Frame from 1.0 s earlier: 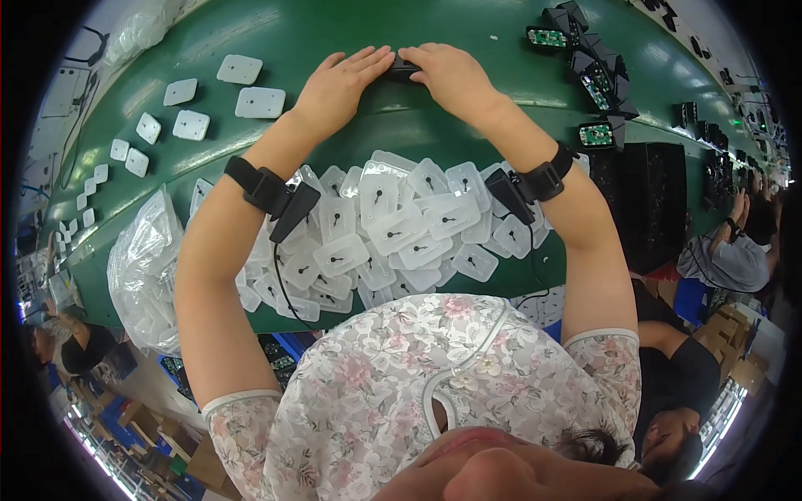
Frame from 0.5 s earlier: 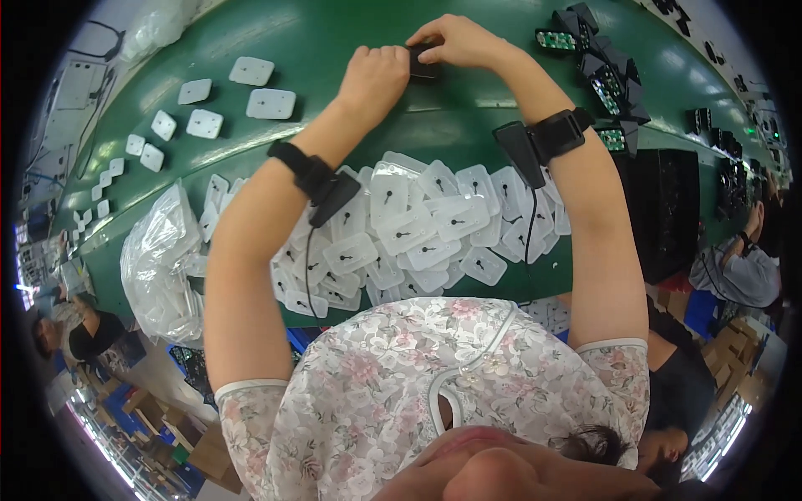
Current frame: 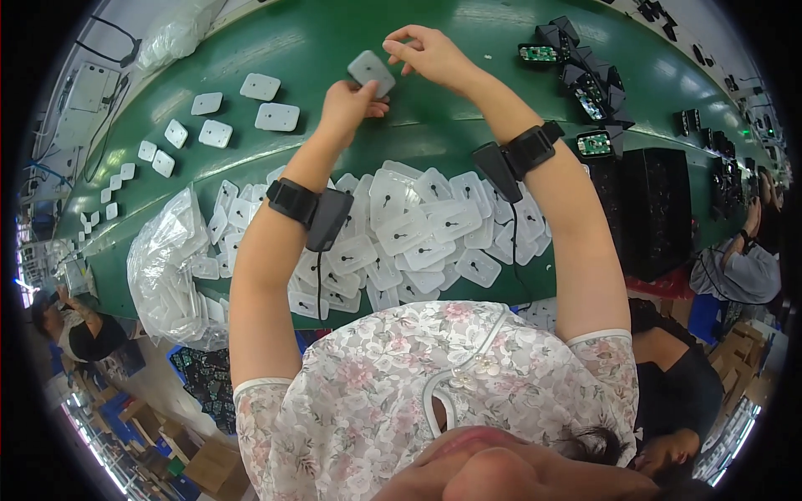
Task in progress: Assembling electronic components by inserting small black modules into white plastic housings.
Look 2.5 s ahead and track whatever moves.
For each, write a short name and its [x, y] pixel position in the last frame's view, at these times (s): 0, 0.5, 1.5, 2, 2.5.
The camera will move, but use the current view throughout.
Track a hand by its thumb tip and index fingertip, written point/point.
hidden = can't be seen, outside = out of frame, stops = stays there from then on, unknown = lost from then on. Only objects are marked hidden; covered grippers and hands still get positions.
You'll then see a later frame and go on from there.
black module with white cover: [371, 74] [337, 75] stops
black module with green circuit board: [539, 54] [525, 56] [501, 79] [501, 77] [494, 79]
translucent white plastic housing: [434, 188] [434, 188] [427, 175] [433, 142] [464, 155]
left hand: [376, 81]/[375, 87] [341, 75]/[345, 87] [419, 152]/[421, 145] [441, 126]/[441, 117] [445, 167]/[453, 140]
right hand: [388, 46]/[391, 45] [527, 47]/[521, 33] [500, 84]/[503, 57] [499, 88]/[506, 65] [496, 89]/[500, 68]

